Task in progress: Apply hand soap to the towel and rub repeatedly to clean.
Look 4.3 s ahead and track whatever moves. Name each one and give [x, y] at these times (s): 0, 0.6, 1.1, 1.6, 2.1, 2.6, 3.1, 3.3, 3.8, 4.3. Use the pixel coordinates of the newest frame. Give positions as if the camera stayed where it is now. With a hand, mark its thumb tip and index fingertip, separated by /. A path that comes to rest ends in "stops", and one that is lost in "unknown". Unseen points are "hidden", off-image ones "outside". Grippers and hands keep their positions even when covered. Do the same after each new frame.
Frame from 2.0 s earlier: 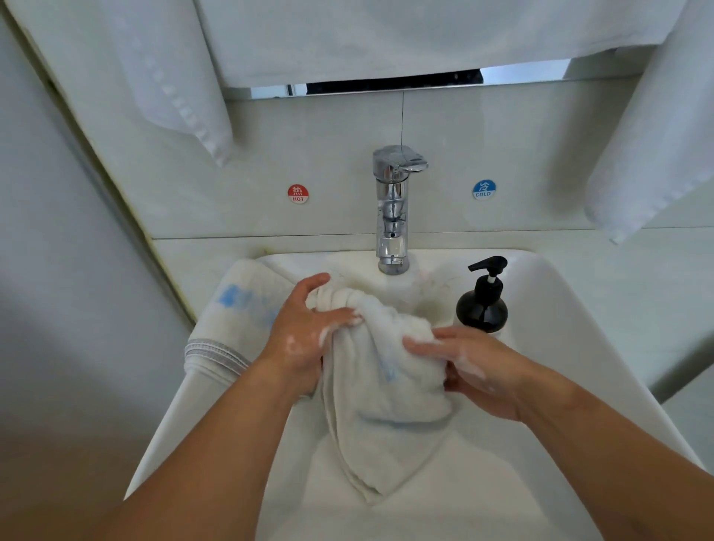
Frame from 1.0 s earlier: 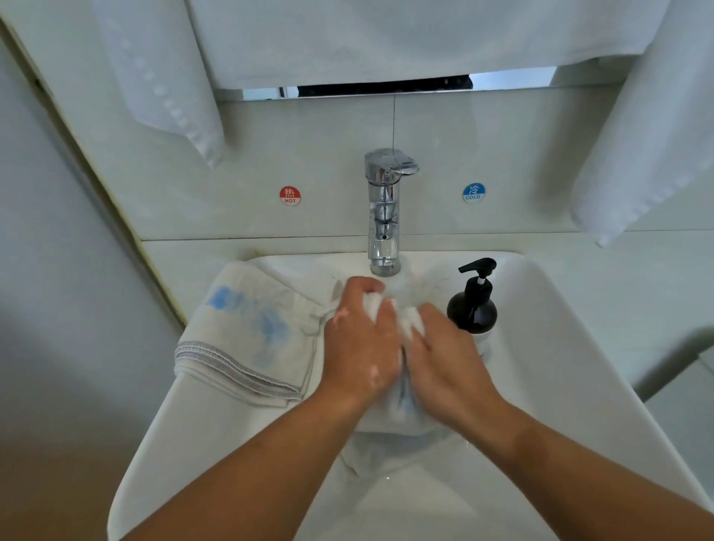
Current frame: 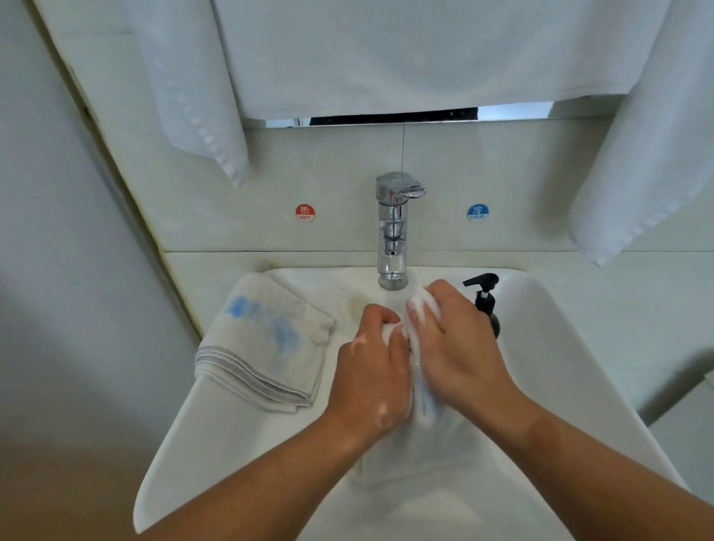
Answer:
wet white towel with faint blue stains: [422, 402] [397, 406] [400, 401] [421, 396] [417, 412] [396, 408] [410, 410] [417, 413] [394, 398] [400, 401]
left hand: [400, 320]/[404, 320] [389, 302]/[393, 298] [379, 316]/[386, 312] [395, 328]/[406, 326] [402, 321]/[408, 314] [377, 305]/[384, 301] [381, 322]/[392, 322] [397, 320]/[405, 316] [382, 293]/[390, 287] [379, 318]/[388, 317]
right hand: [413, 298]/[426, 321] [403, 343]/[407, 359] [395, 321]/[406, 336] [407, 306]/[416, 323] [414, 326]/[425, 347] [400, 349]/[408, 368] [403, 326]/[417, 350] [419, 323]/[430, 349] [399, 331]/[409, 355] [399, 317]/[407, 339]

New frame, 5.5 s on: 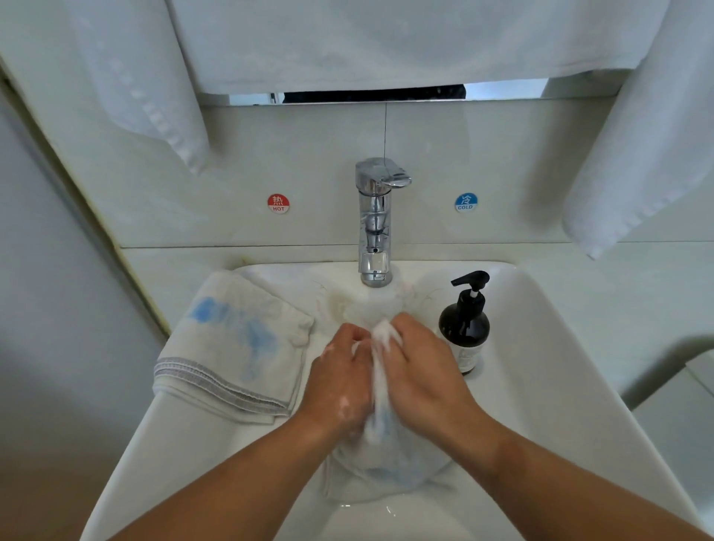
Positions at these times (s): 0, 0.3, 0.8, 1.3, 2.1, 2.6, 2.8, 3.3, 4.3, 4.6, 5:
wet white towel with faint blue stains: [382, 422] [380, 419] [380, 418] [392, 416] [385, 405] [384, 395] [393, 385] [393, 390] [379, 401] stops
left hand: [363, 333]/[377, 337] [364, 318]/[373, 310] [363, 333]/[373, 335] [376, 341]/[388, 342] [355, 323]/[361, 322] [355, 320]/[347, 291] [377, 331]/[379, 312] [374, 318]/[385, 308] [356, 323]/[365, 321] [366, 314]/[375, 310] [364, 315]/[372, 311]
right hand: [382, 335]/[388, 355] [387, 347]/[393, 366] [380, 338]/[388, 358] [396, 320]/[401, 337] [402, 315]/[402, 332] [382, 347]/[380, 358] [414, 313]/[412, 322] [400, 320]/[404, 330] [376, 339]/[389, 351] [390, 340]/[400, 356] [391, 347]/[399, 361]

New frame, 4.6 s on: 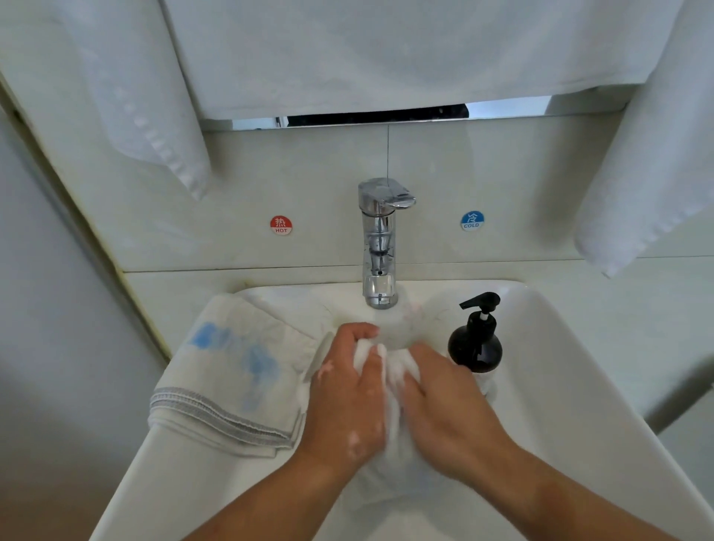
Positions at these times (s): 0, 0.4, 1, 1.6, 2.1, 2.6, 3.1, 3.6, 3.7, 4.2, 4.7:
wet white towel with faint blue stains: [394, 433] [392, 433] [406, 430] [394, 429] [392, 441] [407, 439] [403, 431] [383, 434] [387, 438] [411, 429] [400, 422]
left hand: [371, 340]/[380, 335] [369, 341]/[378, 336] [384, 358]/[393, 358] [371, 343]/[377, 334] [369, 362]/[378, 358] [386, 367]/[395, 367] [387, 351]/[393, 342] [361, 344]/[366, 339] [363, 359]/[370, 358] [388, 368]/[399, 364] [383, 339]/[389, 333]
right hand: [397, 366]/[409, 384] [398, 374]/[408, 389] [412, 336]/[415, 348] [400, 372]/[403, 383] [394, 364]/[399, 377] [417, 345]/[417, 355] [417, 361]/[420, 371] [394, 377]/[400, 384] [394, 359]/[398, 364] [420, 339]/[418, 346] [419, 348]/[421, 355]

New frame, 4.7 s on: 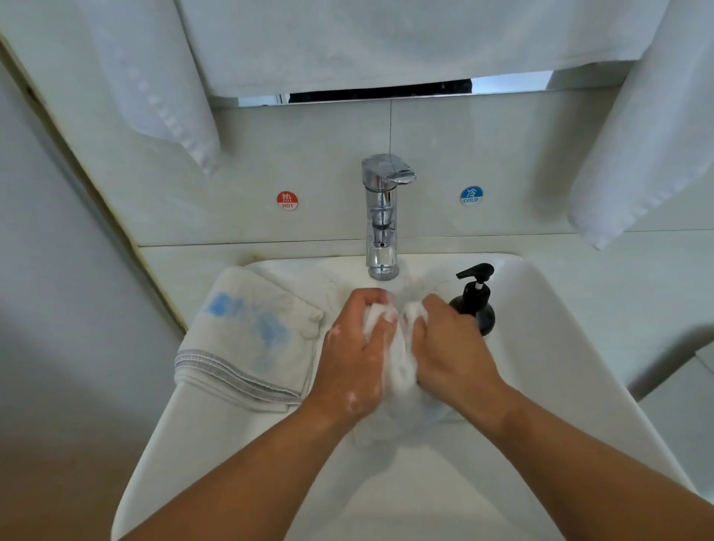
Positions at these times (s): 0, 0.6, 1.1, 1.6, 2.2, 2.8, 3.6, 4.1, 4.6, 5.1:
wet white towel with faint blue stains: [399, 379] [393, 393] [408, 385] [408, 378] [384, 384] [404, 383] [394, 388] [402, 380] [400, 380] [393, 383]
left hand: [384, 306]/[390, 301] [376, 326]/[384, 328] [393, 326]/[401, 325] [393, 317]/[397, 308] [359, 310]/[354, 297] [389, 322]/[392, 312] [374, 321]/[379, 313] [392, 319]/[393, 306] [385, 308]/[389, 298] [376, 302]/[375, 290]
right hand: [418, 315]/[420, 322] [400, 321]/[400, 333] [420, 305]/[418, 313] [432, 302]/[434, 312] [395, 331]/[396, 339] [420, 300]/[418, 304] [403, 312]/[402, 318] [421, 303]/[418, 306] [418, 322]/[422, 331] [402, 332]/[407, 346]

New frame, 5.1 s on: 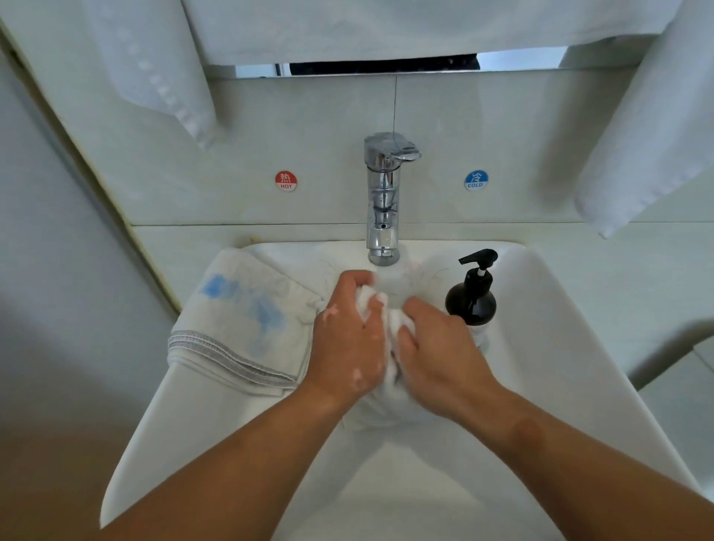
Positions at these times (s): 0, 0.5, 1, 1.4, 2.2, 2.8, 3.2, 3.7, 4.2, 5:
wet white towel with faint blue stains: [392, 368] [391, 359] [383, 360] [388, 358] [399, 361] [387, 363] [390, 359] [402, 358] [402, 357] [396, 363]
left hand: [376, 286]/[375, 274] [365, 285]/[346, 282] [369, 294]/[341, 260] [376, 301]/[361, 267] [379, 285]/[371, 272] [360, 297]/[363, 293] [360, 292]/[364, 290] [384, 293]/[388, 285] [384, 286]/[380, 267] [370, 276]/[367, 269]
right hand: [401, 318]/[407, 331] [422, 290]/[426, 310] [395, 313]/[384, 315] [398, 322]/[400, 315] [413, 304]/[417, 314] [395, 298]/[394, 299] [400, 292]/[400, 294] [414, 283]/[415, 287] [412, 295]/[417, 306] [401, 301]/[410, 318]

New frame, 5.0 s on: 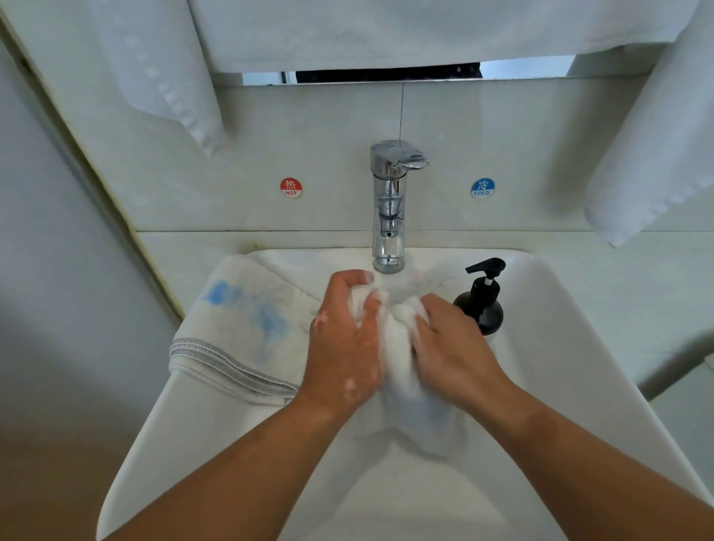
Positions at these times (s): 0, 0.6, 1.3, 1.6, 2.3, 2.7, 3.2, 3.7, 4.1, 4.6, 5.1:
wet white towel with faint blue stains: [402, 374] [401, 374] [392, 384] [408, 370] [409, 376] [404, 383] [407, 371] [398, 376] [403, 374] [396, 375] [406, 371]
left hand: [376, 285]/[372, 277] [377, 308]/[381, 306] [363, 294]/[363, 285] [392, 294]/[387, 282] [388, 314]/[390, 306] [381, 317]/[382, 308] [389, 295]/[387, 282] [367, 294]/[367, 285] [374, 291]/[369, 279] [371, 308]/[374, 302] [386, 310]/[390, 304]
right hand: [407, 310]/[416, 328] [411, 298]/[411, 300] [393, 324]/[399, 328] [420, 303]/[421, 305] [412, 297]/[410, 296] [408, 302]/[406, 305] [422, 303]/[424, 314] [397, 316]/[408, 332] [398, 314]/[410, 331] [393, 310]/[401, 320] [413, 295]/[416, 300]

